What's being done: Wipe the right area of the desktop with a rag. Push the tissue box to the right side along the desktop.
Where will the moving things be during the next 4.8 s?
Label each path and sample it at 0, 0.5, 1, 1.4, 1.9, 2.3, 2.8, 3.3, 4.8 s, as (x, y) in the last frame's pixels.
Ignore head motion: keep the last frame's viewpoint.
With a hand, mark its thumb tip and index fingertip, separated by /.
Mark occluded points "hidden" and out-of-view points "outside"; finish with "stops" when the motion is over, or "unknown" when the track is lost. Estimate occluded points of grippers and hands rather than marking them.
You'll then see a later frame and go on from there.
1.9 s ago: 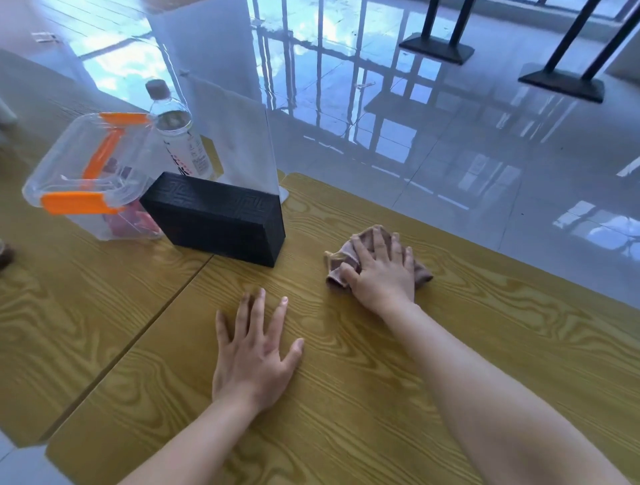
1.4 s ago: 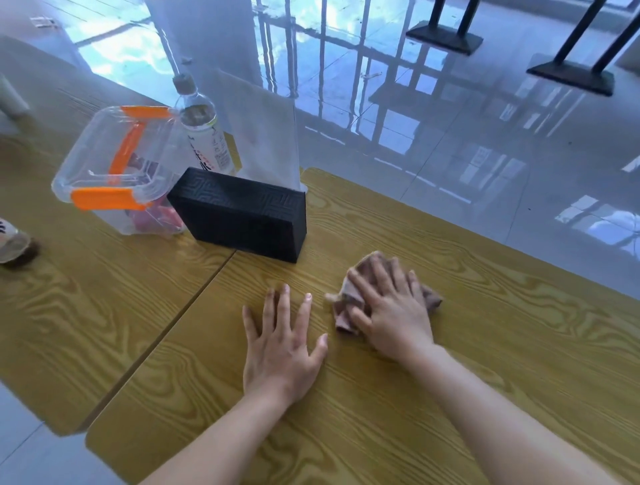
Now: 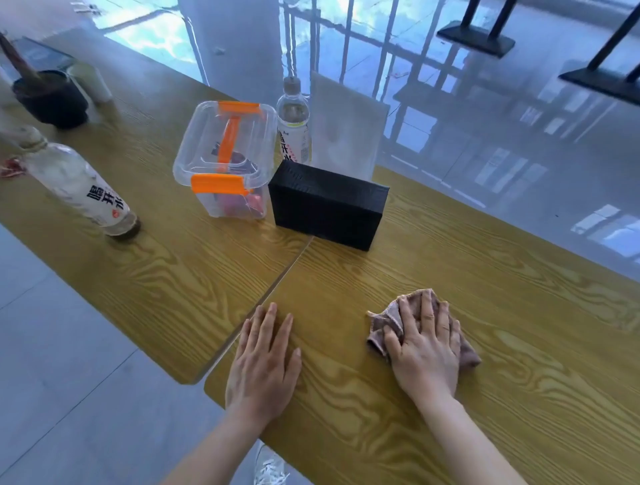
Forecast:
brown rag: (420, 330) (318, 331) (313, 335) (279, 309) (210, 272) (208, 271) (211, 262) (211, 262) hidden
black tissue box: (328, 205) (328, 205) (328, 205) (328, 205) (328, 205) (328, 205) (328, 205) (328, 205) (448, 254)
left hand: (296, 346)/(286, 315) (274, 342)/(270, 308) (316, 363)/(308, 319) (272, 342)/(269, 313) (210, 302)/(210, 279) (222, 294)/(216, 263) (280, 234)/(283, 190) (313, 204)/(320, 155) (405, 246)/(455, 212)
right hand: (391, 329)/(405, 299) (284, 341)/(295, 299) (328, 359)/(332, 313) (287, 340)/(291, 309) (229, 302)/(228, 270) (238, 286)/(240, 255) (339, 221)/(352, 180) (357, 212)/(375, 160) (468, 283)/(502, 230)

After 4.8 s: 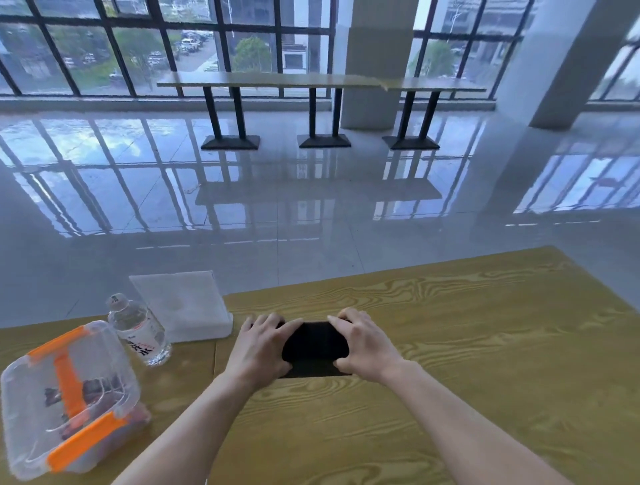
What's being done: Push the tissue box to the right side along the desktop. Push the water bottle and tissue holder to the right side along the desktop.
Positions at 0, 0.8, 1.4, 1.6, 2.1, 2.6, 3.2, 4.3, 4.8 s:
black tissue box: (315, 348) (472, 339) (527, 306) (539, 294) (542, 287) (537, 284) (539, 275) stops
left hand: (289, 363)/(301, 318) (473, 341)/(484, 305) (532, 291)/(549, 271) (548, 275)/(562, 257) (554, 265)/(567, 248) (562, 264)/(563, 243) (527, 259)/(522, 231) (339, 312)/(322, 276) (198, 325)/(180, 297)
right hand: (337, 357)/(331, 312) (521, 349)/(511, 306) (580, 305)/(575, 274) (592, 287)/(586, 260) (591, 277)/(588, 254) (587, 268)/(590, 249) (552, 260)/(546, 239) (368, 301)/(356, 270) (252, 288)/(242, 265)

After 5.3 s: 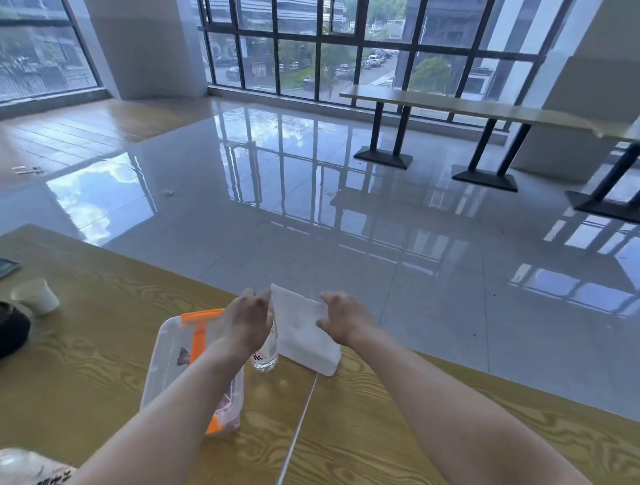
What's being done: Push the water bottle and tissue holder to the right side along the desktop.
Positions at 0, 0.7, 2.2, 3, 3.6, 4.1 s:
clear water bottle with white cap: (264, 342) (281, 350) outside outside outside outside
translucent white upright holder: (304, 329) (351, 339) outside outside outside outside
left hand: (267, 312)/(268, 295) (280, 326)/(282, 319) outside outside outside outside
right hand: (321, 319)/(324, 308) (381, 326)/(383, 334) outside outside outside outside

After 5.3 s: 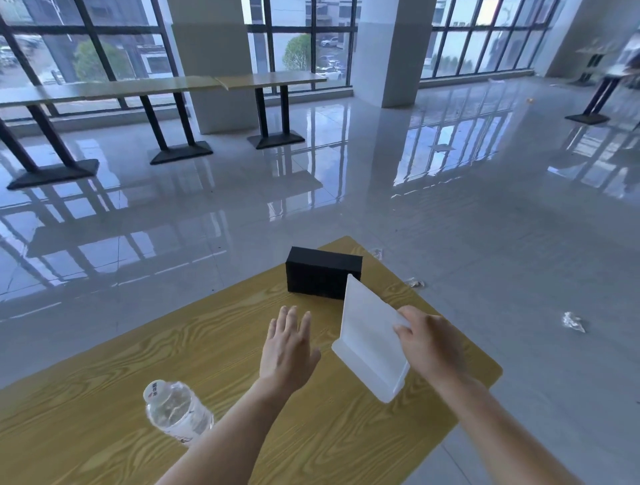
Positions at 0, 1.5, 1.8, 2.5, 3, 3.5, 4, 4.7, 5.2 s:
translucent white upright holder: (373, 338) (395, 264) (396, 261) (380, 247) (367, 236) (359, 229) stops
left hand: (316, 344)/(306, 309) (341, 312)/(322, 298) (342, 311)/(323, 296) (341, 313)/(323, 301) (342, 312)/(323, 303) (342, 314)/(322, 306) (342, 315)/(322, 306) (333, 313)/(318, 294) (313, 297)/(298, 270)
right hand: (403, 323)/(406, 325) (418, 260)/(421, 260) (412, 264)/(416, 254) (391, 251)/(397, 254) (377, 238)/(387, 244) (369, 229)/(377, 233) (367, 229)/(375, 229) (376, 253)/(381, 247) (363, 264)/(366, 246)

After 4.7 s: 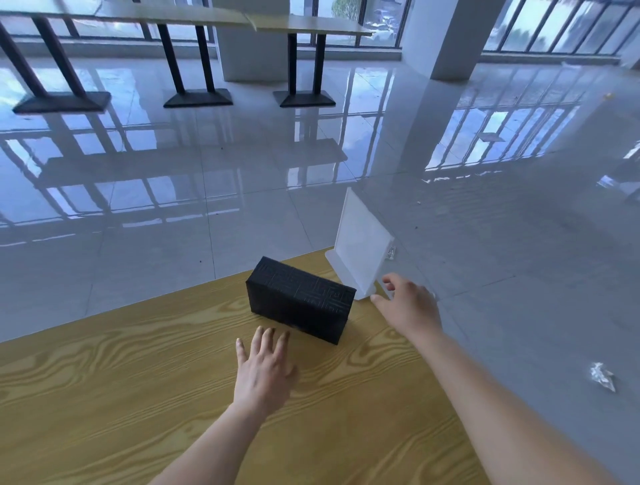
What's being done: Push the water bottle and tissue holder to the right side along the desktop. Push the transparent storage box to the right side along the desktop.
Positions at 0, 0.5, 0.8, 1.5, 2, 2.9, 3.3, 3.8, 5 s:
left hand: (298, 361)/(284, 327) (251, 367)/(239, 316) (187, 409)/(163, 344) outside unknown
right hand: (373, 292)/(384, 281) (340, 332)/(353, 299) (269, 371)/(284, 328) outside unknown

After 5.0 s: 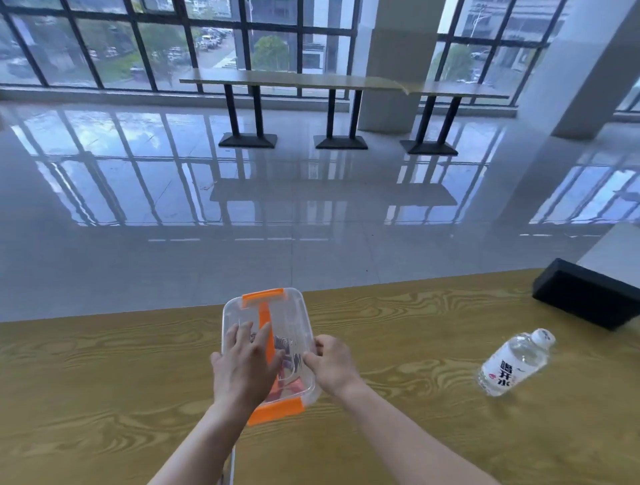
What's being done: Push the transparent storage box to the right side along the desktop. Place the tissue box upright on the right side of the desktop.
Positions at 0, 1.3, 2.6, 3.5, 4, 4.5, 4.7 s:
transparent storage box with orange handle: (270, 354) (452, 399) (461, 391) (451, 371) stops
left hand: (283, 348)/(268, 325) (471, 395)/(451, 360) (500, 384)/(476, 340) (577, 427)/(551, 380) outside outside outside
right hand: (303, 354)/(306, 358) (505, 402)/(507, 387) (528, 401)/(528, 391) (603, 425)/(608, 397) outside outside outside

